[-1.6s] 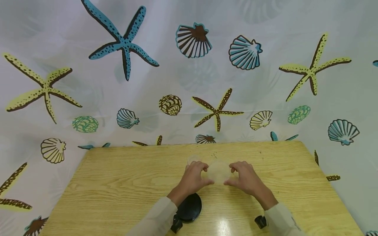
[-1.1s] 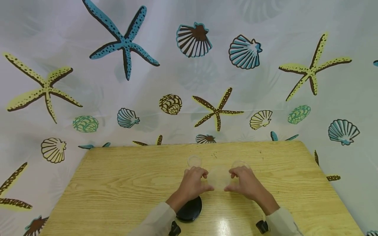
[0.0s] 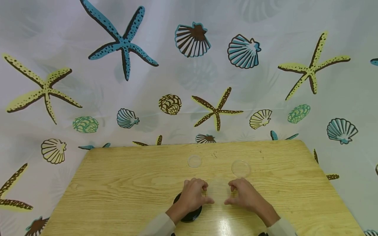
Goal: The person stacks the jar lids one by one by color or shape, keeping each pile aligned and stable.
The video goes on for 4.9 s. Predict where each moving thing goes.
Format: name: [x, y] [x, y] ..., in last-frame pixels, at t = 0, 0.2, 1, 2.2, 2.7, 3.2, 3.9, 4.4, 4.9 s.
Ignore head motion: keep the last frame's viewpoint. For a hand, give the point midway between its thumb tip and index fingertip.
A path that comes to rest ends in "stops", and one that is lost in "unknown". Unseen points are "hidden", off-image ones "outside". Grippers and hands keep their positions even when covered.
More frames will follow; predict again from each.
left hand: [200, 186] [200, 188] [200, 192] [199, 194] [199, 188] [201, 182] [206, 173] [208, 168] [209, 163]
right hand: [213, 185] [213, 188] [214, 195] [214, 196] [215, 194] [218, 184] [223, 176] [227, 170] [231, 166]

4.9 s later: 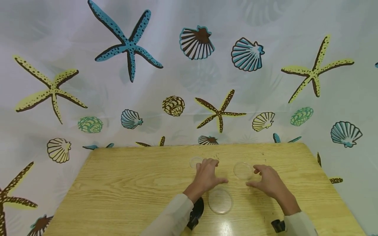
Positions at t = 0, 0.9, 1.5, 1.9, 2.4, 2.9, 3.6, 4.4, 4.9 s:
left hand: [211, 166] [217, 160] [219, 160] [221, 161] [222, 162] stops
right hand: [234, 169] [238, 163] [238, 163] [238, 164] [236, 164] [235, 165] [233, 170] [233, 169] [232, 165]

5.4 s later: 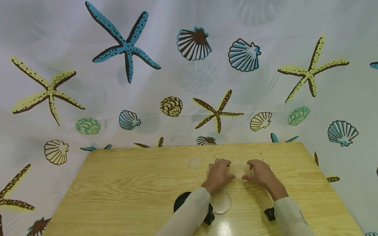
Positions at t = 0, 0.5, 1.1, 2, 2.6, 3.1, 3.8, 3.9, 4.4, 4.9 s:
medium clear plastic lid: [238, 168] [237, 169] [233, 170] [228, 175] [224, 182] [222, 185] [220, 191] [220, 192] [220, 196] [220, 198]
left hand: [219, 164] [217, 164] [214, 165] [209, 171] [206, 176] [204, 179] [202, 184] [202, 185] [202, 189] [201, 193]
right hand: [230, 164] [228, 164] [224, 166] [219, 170] [217, 176] [215, 179] [214, 185] [214, 186] [214, 189] [213, 192]

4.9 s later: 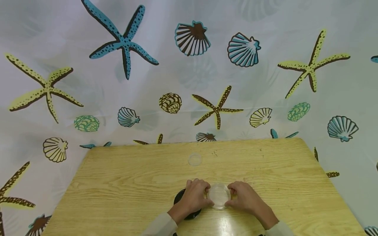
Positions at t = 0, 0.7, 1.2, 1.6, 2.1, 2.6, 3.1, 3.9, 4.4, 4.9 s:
left hand: [200, 189] [200, 191] [200, 190] [197, 185] [192, 177] [185, 167] [183, 161] [181, 153] [182, 154] [182, 157]
right hand: [213, 189] [212, 190] [213, 190] [213, 188] [212, 176] [207, 165] [201, 157] [192, 154] [189, 156] [190, 159]

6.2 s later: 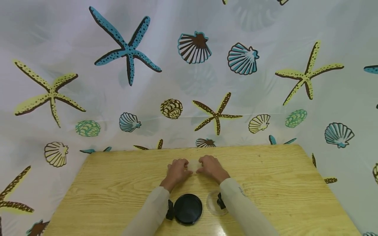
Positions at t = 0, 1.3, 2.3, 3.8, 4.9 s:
small clear plastic lid: [194, 166] [200, 169] [207, 176] [218, 195] [219, 200]
left hand: [181, 162] [186, 165] [192, 172] [202, 188] [202, 193]
right hand: [189, 164] [193, 167] [200, 171] [210, 187] [210, 193]

